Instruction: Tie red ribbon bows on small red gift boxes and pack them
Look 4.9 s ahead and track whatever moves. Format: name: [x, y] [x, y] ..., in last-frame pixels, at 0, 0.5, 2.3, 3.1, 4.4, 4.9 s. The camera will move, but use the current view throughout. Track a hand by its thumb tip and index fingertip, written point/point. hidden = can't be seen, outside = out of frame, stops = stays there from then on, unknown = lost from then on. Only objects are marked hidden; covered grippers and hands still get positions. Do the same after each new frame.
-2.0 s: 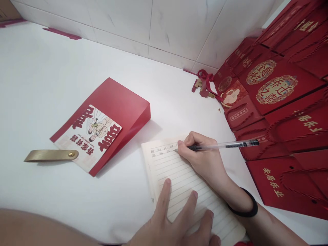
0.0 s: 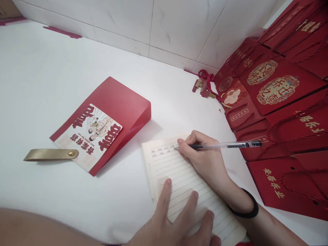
clear pen with black grip: [219, 146] [221, 145] [206, 126] [187, 128] [183, 125] [184, 125]
right hand: [179, 141]/[191, 152] [181, 140]/[194, 152] [204, 115]/[195, 123] [195, 120]/[191, 119] stops

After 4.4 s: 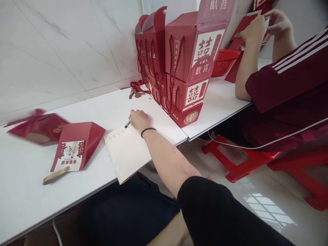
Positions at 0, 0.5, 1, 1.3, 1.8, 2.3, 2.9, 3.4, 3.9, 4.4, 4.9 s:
red wedding gift pouch with gold strap: [77, 147] [77, 147] [77, 147] [77, 147] [77, 147] [77, 147] [77, 147] [76, 152] [48, 152] [93, 115] [90, 115]
right hand: [131, 116]/[132, 116] [130, 116]/[132, 115] [131, 116]/[132, 116] [132, 116]/[132, 116] [132, 116]/[133, 116] [132, 116]/[133, 116] [133, 119]/[133, 120] [132, 120]/[132, 121] [135, 115]/[136, 105] [29, 64]/[44, 79] [23, 56]/[41, 73]

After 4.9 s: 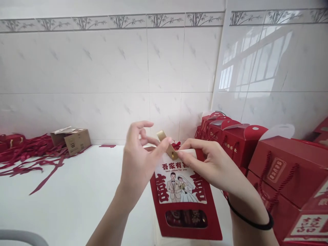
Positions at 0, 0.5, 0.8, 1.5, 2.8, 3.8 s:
red wedding gift pouch with gold strap: [184, 195] [180, 207] [183, 211] [184, 211] [180, 212] [179, 214]
left hand: [165, 137]/[152, 126] [168, 146]/[169, 143] [172, 165]/[181, 137] [175, 155]/[180, 137] [168, 171]/[181, 135] [166, 165]/[180, 137]
right hand: [180, 153]/[178, 161] [178, 156]/[176, 165] [182, 159]/[181, 168] [179, 159]/[176, 162] [179, 162]/[168, 160] [180, 165]/[171, 166]

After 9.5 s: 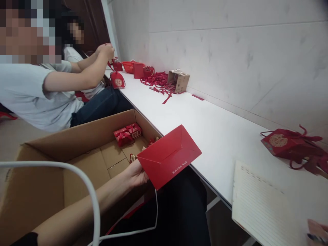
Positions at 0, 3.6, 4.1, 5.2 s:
clear pen with black grip: hidden hidden outside [327, 206]

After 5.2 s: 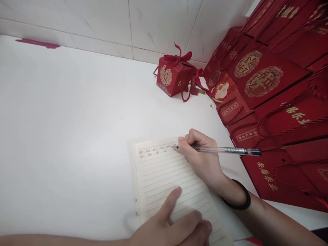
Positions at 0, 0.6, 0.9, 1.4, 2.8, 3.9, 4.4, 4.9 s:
clear pen with black grip: [217, 150] [213, 147] [215, 146] [214, 147] [188, 125] hidden [175, 132] [179, 144]
small red hexagonal box with ribbon bow: [175, 75] [175, 75] [175, 75] [175, 75] [175, 75] [167, 79] [159, 113] [152, 123]
left hand: [200, 238]/[205, 238] [199, 237]/[202, 235] [198, 237]/[201, 234] [197, 237]/[203, 234] outside [117, 132]/[103, 152] [115, 115]/[114, 103] [142, 120]/[140, 88]
right hand: [178, 139]/[193, 150] [178, 142]/[193, 151] [181, 139]/[196, 150] [180, 141]/[195, 150] [191, 129]/[194, 112] [162, 80]/[178, 64] [166, 125]/[184, 109] [162, 143]/[171, 127]

